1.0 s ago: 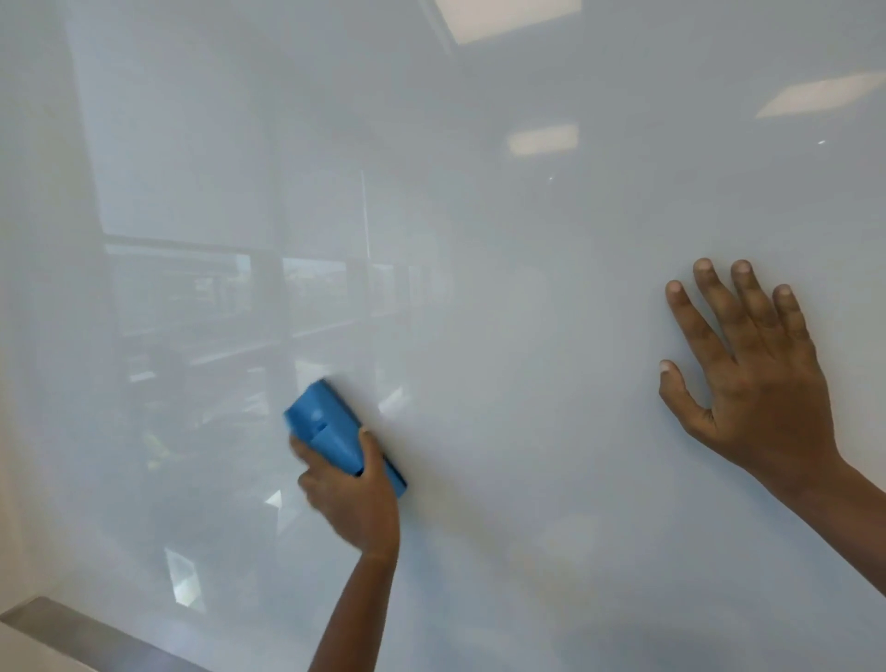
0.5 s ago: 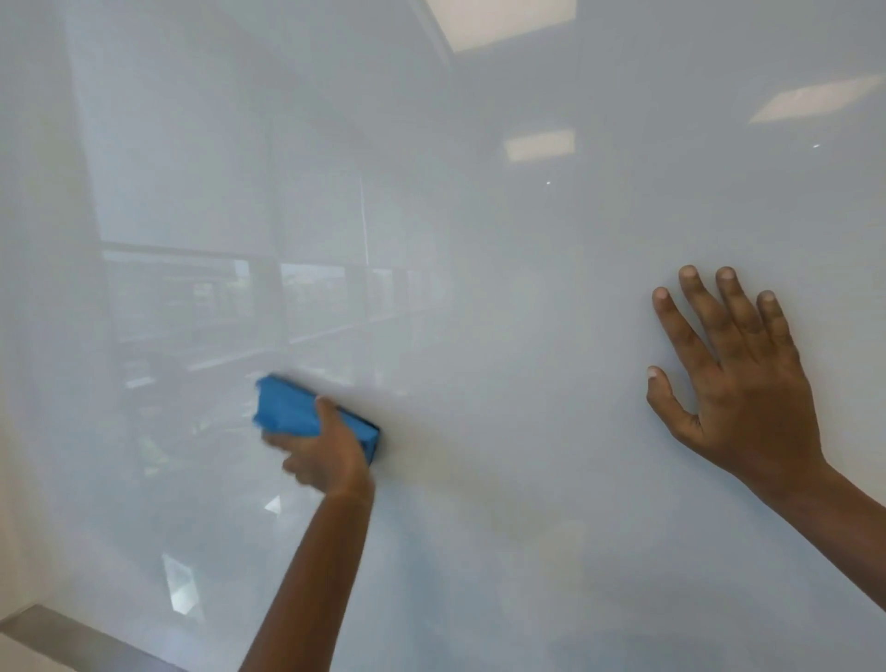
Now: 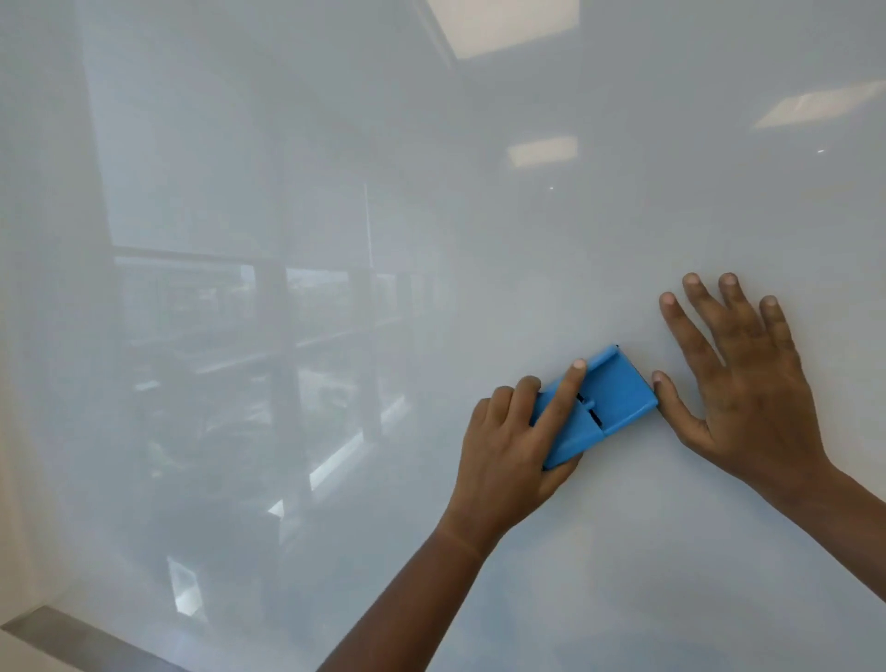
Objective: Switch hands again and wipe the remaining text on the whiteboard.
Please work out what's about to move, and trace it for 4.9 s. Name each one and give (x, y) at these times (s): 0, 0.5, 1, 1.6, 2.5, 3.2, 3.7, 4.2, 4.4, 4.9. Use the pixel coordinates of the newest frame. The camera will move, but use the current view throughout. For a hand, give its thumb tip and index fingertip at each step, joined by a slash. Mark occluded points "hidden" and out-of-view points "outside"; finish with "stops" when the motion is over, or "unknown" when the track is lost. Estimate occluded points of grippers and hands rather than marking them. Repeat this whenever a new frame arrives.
blue whiteboard eraser: (584, 410) (542, 402) outside (356, 313) (868, 180) outside (788, 482) (638, 324) (878, 74) (420, 341)
left hand: (581, 434)/(566, 360) (534, 415)/(502, 341) (481, 351)/(378, 272) (464, 362)/(344, 341) (471, 355)/(371, 325) (426, 386)/(380, 341) (393, 392)/(386, 355) (412, 400)/(388, 357) (414, 398)/(389, 357) (411, 402)/(388, 365)
right hand: (666, 362)/(675, 288) (552, 416)/(524, 374) outside (384, 330)/(343, 297) (806, 232)/outside outside (733, 494)/(799, 491) (664, 365)/(662, 310) (833, 150)/outside (470, 351)/(426, 335)

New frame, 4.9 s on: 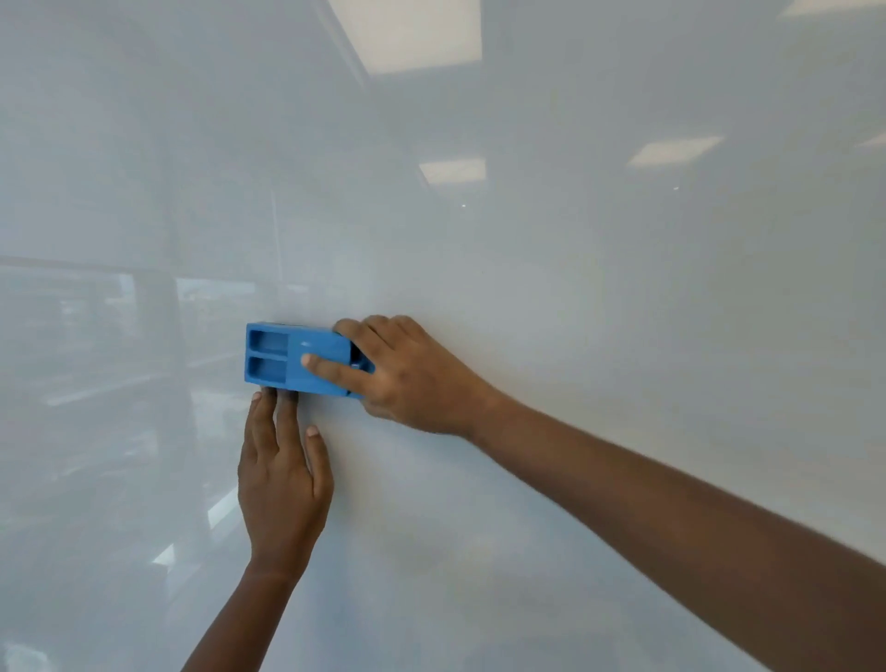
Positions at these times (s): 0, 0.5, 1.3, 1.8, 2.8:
blue whiteboard eraser: (316, 360) (414, 123) (591, 298) (519, 630) outside
left hand: (308, 425)/(284, 387) (308, 430)/(270, 394) (290, 456)/(246, 420) (347, 456)/(297, 417) (392, 499)/(348, 454)
right hand: (370, 369)/(323, 354) (428, 179)/(415, 95) (591, 344)/(610, 287) outside/(514, 612) outside

